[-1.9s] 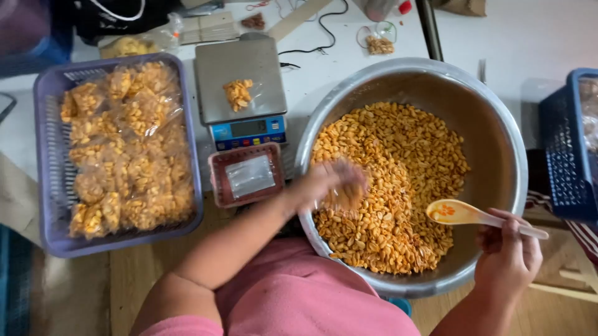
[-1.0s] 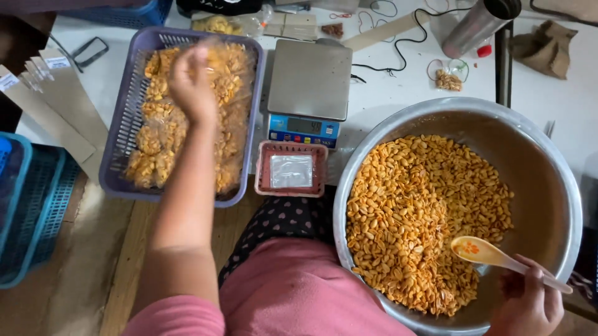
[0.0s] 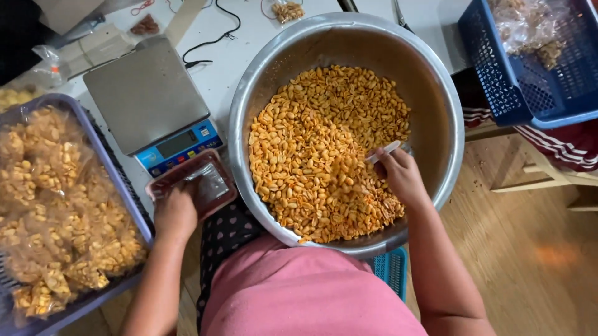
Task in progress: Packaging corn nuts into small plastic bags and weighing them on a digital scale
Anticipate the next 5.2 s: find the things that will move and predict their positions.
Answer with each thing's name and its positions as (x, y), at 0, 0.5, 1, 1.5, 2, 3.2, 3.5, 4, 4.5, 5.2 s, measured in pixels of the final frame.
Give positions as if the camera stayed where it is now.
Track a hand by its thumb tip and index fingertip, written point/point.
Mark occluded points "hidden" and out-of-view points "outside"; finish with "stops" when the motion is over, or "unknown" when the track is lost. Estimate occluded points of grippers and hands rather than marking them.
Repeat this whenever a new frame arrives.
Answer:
plastic soup spoon: (368, 162) (366, 139) (369, 144) (391, 165) (367, 158) (402, 151) (408, 160) (396, 157) (402, 163) (376, 174)
small bag of corn nuts: (204, 182) (305, 185) (315, 186) (141, 117) (139, 122) (139, 122) (172, 133) (228, 152) (287, 182) (146, 94)
small bag of corn nuts: hidden hidden hidden hidden (204, 182) (239, 132) (146, 90) (133, 97) (133, 97) (138, 106)
left hand: (189, 201)/(196, 185) (311, 197)/(308, 184) (323, 186)/(332, 168) (183, 134)/(167, 111) (205, 204)/(195, 185) (225, 125)/(250, 129) (150, 93)/(139, 77) (204, 146)/(210, 146) (281, 172)/(288, 160) (139, 99)/(142, 81)
right hand: (380, 149)/(370, 159) (389, 125)/(370, 129) (399, 127)/(381, 127) (396, 162)/(385, 166) (387, 144)/(375, 150) (433, 150)/(420, 145) (439, 161)/(425, 154) (427, 157)/(413, 153) (432, 161)/(419, 157) (396, 162)/(389, 163)

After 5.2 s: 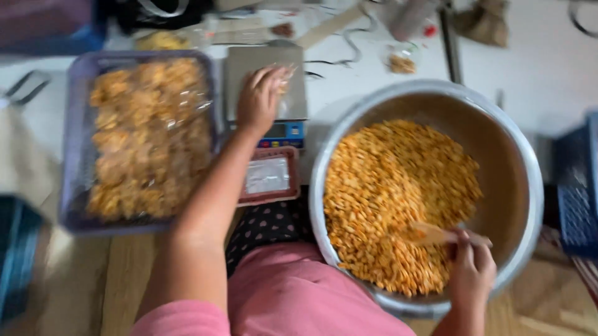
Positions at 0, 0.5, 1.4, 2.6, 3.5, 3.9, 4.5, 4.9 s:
plastic soup spoon: (437, 235) (435, 227) (448, 200) (465, 185) (421, 194) (409, 191) (426, 177) (414, 197)
small bag of corn nuts: (278, 80) (120, 95) hidden hidden hidden hidden hidden hidden
small bag of corn nuts: (278, 88) (122, 99) hidden hidden hidden hidden hidden hidden
small bag of corn nuts: hidden hidden (274, 170) (402, 205) (268, 103) (268, 103) (268, 103) (275, 100)
small bag of corn nuts: hidden hidden hidden hidden (282, 171) (281, 151) (387, 193) (311, 82)
left hand: (276, 82)/(284, 70) (123, 101)/(130, 78) (260, 189)/(265, 179) (397, 226)/(410, 202) (261, 186)/(260, 190) (273, 144)/(281, 151) (378, 210)/(382, 187) (299, 79)/(299, 80)
right hand: (464, 234)/(455, 232) (463, 224)/(452, 221) (463, 207)/(453, 205) (501, 192)/(485, 181) (445, 194)/(434, 190) (435, 192)/(424, 186) (457, 199)/(436, 188) (432, 200)/(419, 194)

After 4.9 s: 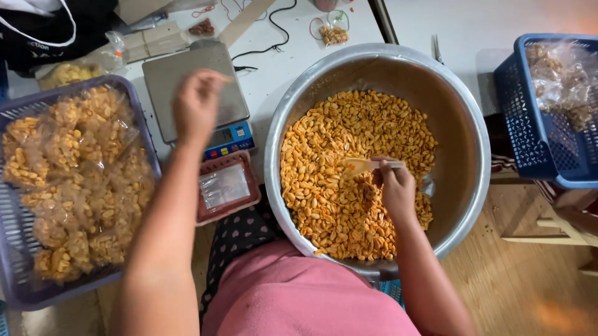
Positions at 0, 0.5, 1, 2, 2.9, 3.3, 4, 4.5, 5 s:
plastic soup spoon: (368, 165) (377, 153) (380, 148) (386, 154) (399, 150) (390, 163) (365, 141) (379, 141) (373, 142)
small bag of corn nuts: (199, 108) (204, 103) (327, 180) (212, 91) (175, 107) (195, 100) (311, 177) (332, 172) (327, 169)
small bag of corn nuts: (211, 84) (151, 97) (151, 97) (151, 97) (297, 155) (181, 77) stops
left hand: (218, 79)/(219, 80) (193, 97)/(200, 93) (334, 199)/(335, 160) (209, 83)/(190, 60) (288, 149)/(308, 149) (223, 103)/(190, 80) (317, 191)/(325, 165) (337, 190)/(336, 151) (329, 186)/(325, 146)
right hand: (384, 163)/(372, 161) (398, 153)/(388, 147) (409, 148)/(396, 141) (414, 153)/(402, 149) (431, 151)/(416, 142) (414, 161)/(406, 158) (388, 140)/(375, 136) (408, 142)/(395, 134) (402, 147)/(391, 137)

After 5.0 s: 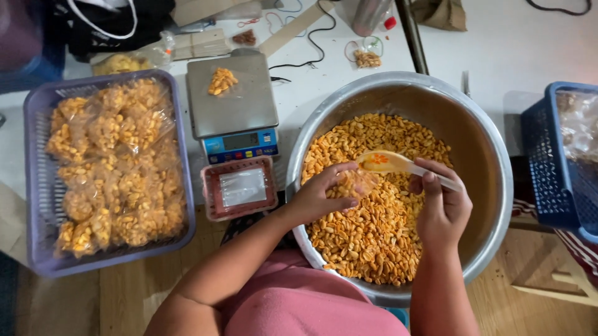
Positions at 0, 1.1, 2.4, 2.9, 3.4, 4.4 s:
plastic soup spoon: (400, 164) (392, 184) (384, 190) (391, 177) (399, 176) (390, 177)
small bag of corn nuts: (351, 184) (234, 89) hidden hidden hidden hidden
small bag of corn nuts: (222, 81) (217, 100) hidden hidden hidden hidden
small bag of corn nuts: hidden hidden (247, 180) (352, 197) (273, 113) (231, 106)
left hand: (350, 201)/(349, 162) (228, 103)/(234, 81) (238, 174)/(241, 171) (358, 214)/(354, 195) (279, 107)/(277, 107) (277, 160)/(280, 162)
right hand: (429, 173)/(418, 161) (415, 189)/(406, 181) (407, 182)/(396, 182) (423, 193)/(408, 199) (397, 174)/(389, 171) (405, 171)/(392, 171)

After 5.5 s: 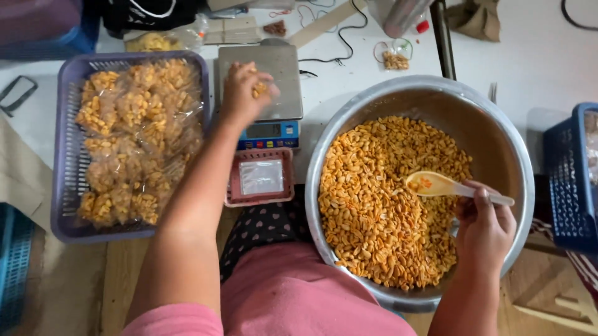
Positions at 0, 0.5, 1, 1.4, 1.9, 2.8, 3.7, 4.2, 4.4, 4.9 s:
plastic soup spoon: (448, 188) (436, 177) (443, 165) (419, 197) (441, 184) (464, 188) (471, 201) (471, 205) stops
small bag of corn nuts: (261, 90) (130, 112) hidden hidden hidden hidden hidden hidden hidden hidden
small bag of corn nuts: (245, 69) (242, 76) (242, 76) (242, 76) (242, 76) (242, 76) (364, 195) (369, 195) (357, 149) (273, 90)
small bag of corn nuts: hidden hidden hidden (263, 175) (355, 196) (281, 108) (257, 93) (257, 93) (257, 93) (258, 99)
left hand: (273, 91)/(270, 81) (135, 110)/(140, 109) (241, 146)/(230, 140) (258, 184)/(258, 182) (365, 209)/(363, 193) (291, 108)/(292, 106) (362, 190)/(372, 170) (360, 174)/(374, 173) (347, 136)/(349, 142) (265, 110)/(261, 109)
right hand: (480, 189)/(468, 186) (467, 178)/(454, 174) (459, 177)/(447, 174) (425, 192)/(417, 195) (463, 184)/(447, 177) (497, 191)/(484, 185) (505, 205)/(490, 197) (505, 209)/(490, 201) stops

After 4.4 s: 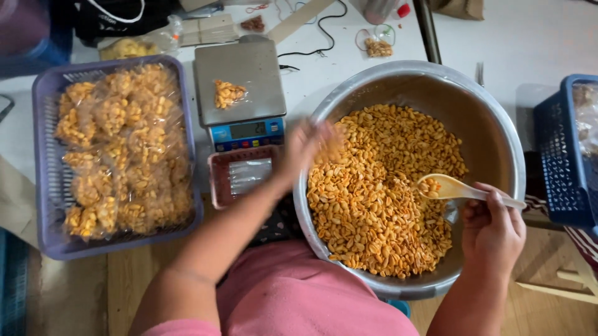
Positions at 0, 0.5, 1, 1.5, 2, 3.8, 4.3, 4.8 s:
small bag of corn nuts: (327, 143) (224, 91) (224, 91) (224, 91) (242, 97) (47, 135) hidden hidden
small bag of corn nuts: (230, 93) (235, 99) (313, 156) (305, 121) (230, 67) (69, 115) hidden hidden
left hand: (325, 129)/(328, 136) (244, 109)/(240, 109) (314, 142)/(328, 142) (303, 112)/(311, 118) (251, 105)/(247, 102) (105, 143)/(100, 144) (262, 172)/(260, 174) (255, 154)/(265, 158)

